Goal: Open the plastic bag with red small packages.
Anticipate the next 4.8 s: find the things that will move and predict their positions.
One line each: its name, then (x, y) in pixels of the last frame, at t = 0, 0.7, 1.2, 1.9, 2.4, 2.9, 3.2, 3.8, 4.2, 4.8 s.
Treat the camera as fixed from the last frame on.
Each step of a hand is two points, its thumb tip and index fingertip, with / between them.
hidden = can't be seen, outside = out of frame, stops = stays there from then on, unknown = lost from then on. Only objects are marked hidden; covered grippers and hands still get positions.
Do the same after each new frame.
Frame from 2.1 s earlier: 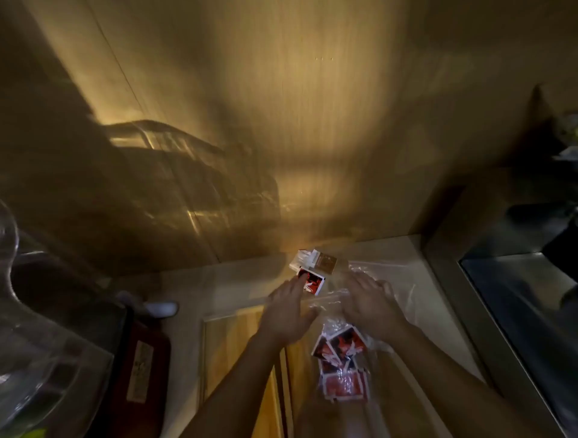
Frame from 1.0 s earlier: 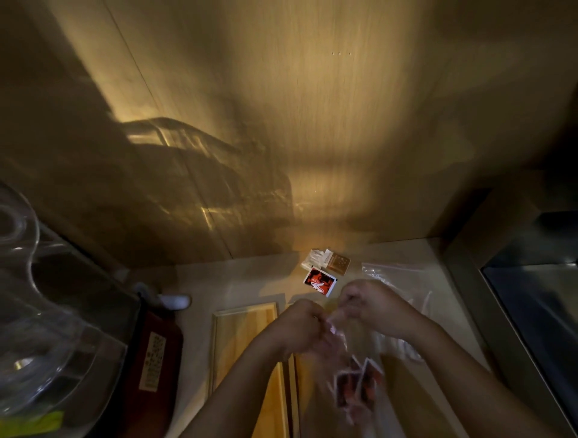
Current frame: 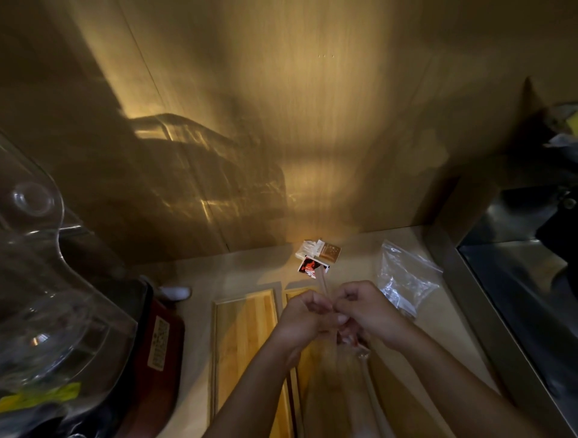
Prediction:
clear zip bag (red packets' bag): (341, 321) (344, 331) (342, 328) (342, 327) (340, 319) (339, 317) (343, 315) (337, 315) (338, 309) (344, 366)
bunch of red packets: (350, 339) (354, 340) (353, 337) (350, 334) (338, 324) (339, 321) (345, 322) (336, 320) (352, 320) (345, 386)
left hand: (346, 318)/(334, 310) (338, 301)/(331, 317) (339, 300)/(332, 314) (328, 302)/(329, 311) (316, 301)/(312, 306) (318, 283)/(311, 268) (347, 337)/(336, 320) (314, 305)/(308, 294) (348, 315)/(339, 317) (315, 333)/(318, 343)
right hand: (334, 304)/(335, 312) (335, 318)/(338, 320) (335, 312)/(341, 315) (331, 304)/(337, 312) (348, 295)/(352, 287) (341, 281)/(346, 285) (351, 272)/(355, 276) (351, 288)/(356, 274) (359, 290)/(359, 278) (360, 319)/(372, 330)

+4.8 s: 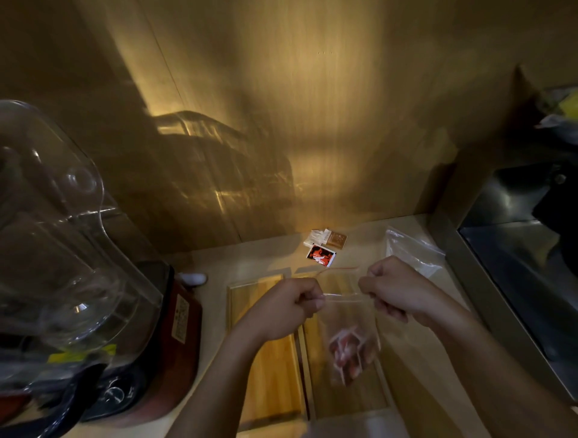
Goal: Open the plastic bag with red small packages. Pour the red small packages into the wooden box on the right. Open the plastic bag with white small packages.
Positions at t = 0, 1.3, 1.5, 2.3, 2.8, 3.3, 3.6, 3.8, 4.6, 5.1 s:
clear zip bag (red packets' bag): (348, 327) (330, 316) (327, 314) (337, 322) (338, 327) (338, 294) (339, 246) (345, 249) (352, 266) (352, 267)
bunch of red packets: (350, 352) (341, 340) (329, 326) (329, 312) (330, 324) (334, 334) stops
bunch of white and brown packets: (394, 286) (394, 286) (394, 286) (394, 286) (394, 286) (394, 286) (394, 286) (394, 286) (394, 286) (404, 275)
left hand: (321, 301)/(323, 308) (322, 346)/(321, 354) (309, 343)/(312, 347) (310, 334)/(317, 342) (302, 309)/(297, 313) (308, 279)/(311, 290) (319, 272)/(325, 271) (327, 270)/(333, 268) (376, 244)/(374, 236) (399, 243)/(400, 244)
right hand: (361, 286)/(372, 294) (366, 331)/(375, 343) (363, 327)/(372, 335) (364, 325)/(378, 335) (366, 291)/(391, 297) (368, 266)/(389, 279) (378, 264)/(379, 269) (382, 272)/(378, 275) (417, 267)/(427, 268) (427, 261)/(425, 256)

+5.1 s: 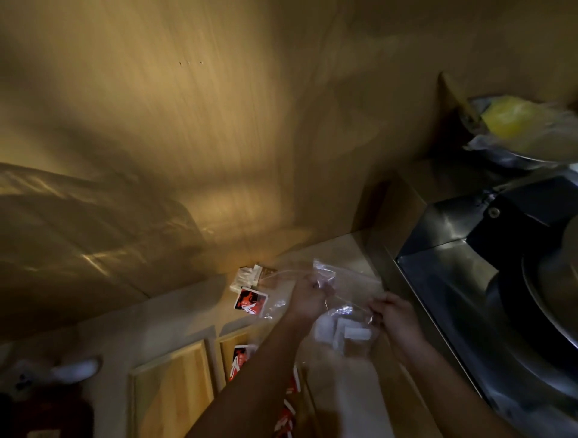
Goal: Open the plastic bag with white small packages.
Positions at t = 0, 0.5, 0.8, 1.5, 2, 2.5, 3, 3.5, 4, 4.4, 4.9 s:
clear zip bag (white packets' bag): (345, 309) (341, 332) (295, 379) outside outside outside outside outside outside outside outside
bunch of white and brown packets: (343, 332) (347, 365) (306, 409) outside outside outside outside outside outside outside outside
left hand: (335, 286)/(337, 287) (318, 288)/(319, 297) (272, 357)/(282, 360) outside outside outside outside outside outside outside outside
right hand: (367, 304)/(364, 301) (350, 279)/(350, 294) (286, 313)/(300, 325) (143, 415)/(146, 423) outside outside outside outside outside outside outside

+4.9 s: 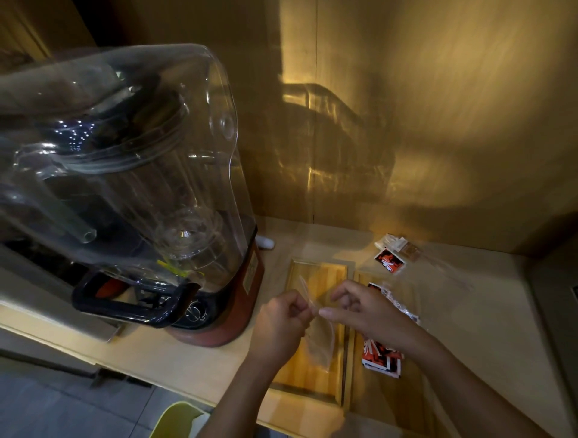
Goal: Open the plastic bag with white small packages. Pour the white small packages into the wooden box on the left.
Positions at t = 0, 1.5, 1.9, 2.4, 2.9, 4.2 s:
clear zip bag (white packets' bag): (319, 327) (317, 306) (316, 316) (316, 329) (316, 323) (313, 313)
bunch of white and brown packets: (321, 346) (302, 335) (319, 353) (325, 354) (317, 348) (319, 307)
left hand: (315, 308)/(308, 317) (305, 275)/(323, 276) (279, 276)/(280, 276) (307, 362)/(300, 359) (299, 352)/(296, 355) (281, 281)/(282, 300)
right hand: (318, 309)/(324, 301) (346, 311)/(341, 308) (346, 306)/(343, 315) (340, 344)/(339, 339) (343, 359)/(338, 352) (340, 291)/(356, 302)

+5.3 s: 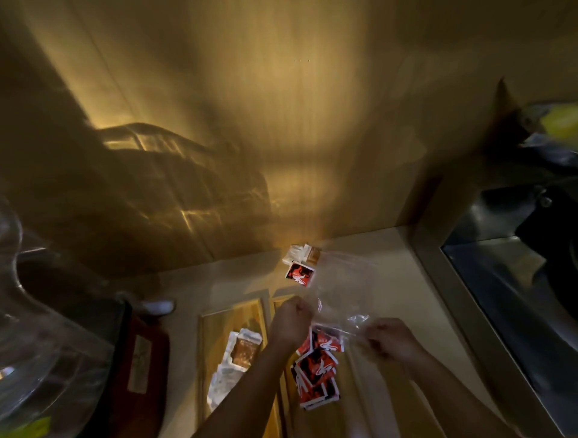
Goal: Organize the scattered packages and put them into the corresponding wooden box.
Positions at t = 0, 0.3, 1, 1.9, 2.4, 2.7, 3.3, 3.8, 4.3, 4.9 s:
clear zip bag (white packets' bag): (343, 294) (345, 295) (361, 291) stops
small stack of red packets: (300, 274) (300, 274) (305, 274) (275, 262) (279, 317) (304, 358) (300, 362) stops
brown packet with white top: (312, 256) (312, 256) (311, 249) (310, 239) (305, 271) (314, 304) (293, 341) (245, 382) (242, 402) (242, 393)
left hand: (309, 308)/(317, 314) (309, 305)/(311, 314) (296, 260)/(284, 258) (273, 260)/(273, 262) (265, 320)/(264, 324) (297, 361)/(295, 364) (251, 383)/(232, 374) (233, 433)/(191, 406) (238, 427)/(202, 413) (238, 428)/(202, 408)
right hand: (368, 339)/(368, 342) (373, 316)/(380, 320) (317, 245)/(311, 242) (305, 242)/(302, 239) (303, 273)/(302, 275) (312, 303)/(309, 304) (291, 336)/(288, 342) (247, 375)/(248, 381) (248, 375)/(252, 373) (279, 278)/(284, 258)

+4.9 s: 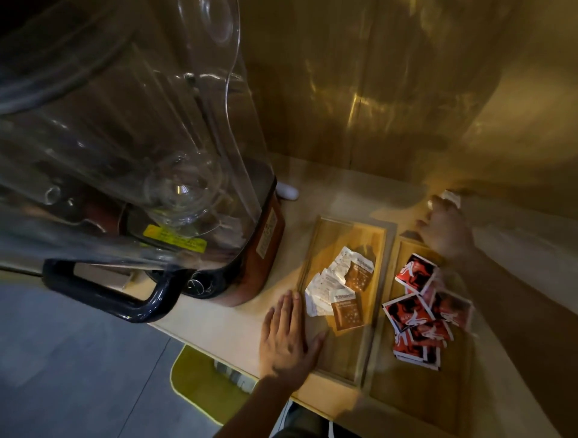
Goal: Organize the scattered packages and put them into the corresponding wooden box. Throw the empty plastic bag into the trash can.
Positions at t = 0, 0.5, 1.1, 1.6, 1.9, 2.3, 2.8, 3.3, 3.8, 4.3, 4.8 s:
clear zip bag (red packets' bag): (492, 275) (492, 275) (492, 275) (492, 275) (492, 275) (492, 275) (492, 275) (509, 297) (532, 280) (532, 278) (536, 272)
clear zip bag (white packets' bag): (522, 269) (522, 269) (522, 269) (522, 269) (522, 269) (522, 269) (522, 269) (528, 309) (565, 284) (559, 277) (563, 269)
crumpled white and brown packet: (447, 200) (426, 220) (362, 257) (342, 291) (342, 288) (342, 288) (342, 288) (342, 288) hidden hidden hidden
left hand: (323, 328)/(296, 294) (322, 331)/(296, 295) (323, 328)/(296, 290) (322, 326)/(296, 289) (324, 319)/(301, 282) (435, 279)/(406, 253) (518, 270)/(459, 257) (488, 290)/(493, 291) (517, 288)/(519, 285) (516, 257)/(513, 268) (526, 251)/(530, 252)
right hand: (418, 220)/(432, 201) (430, 224)/(438, 214) (374, 255)/(366, 244) (347, 285)/(348, 277) (372, 277)/(367, 276) (480, 287)/(474, 284) (558, 319)/(557, 334) (530, 354)/(528, 340) (566, 294)/(545, 283) (559, 280)/(553, 281) outside/(562, 258)

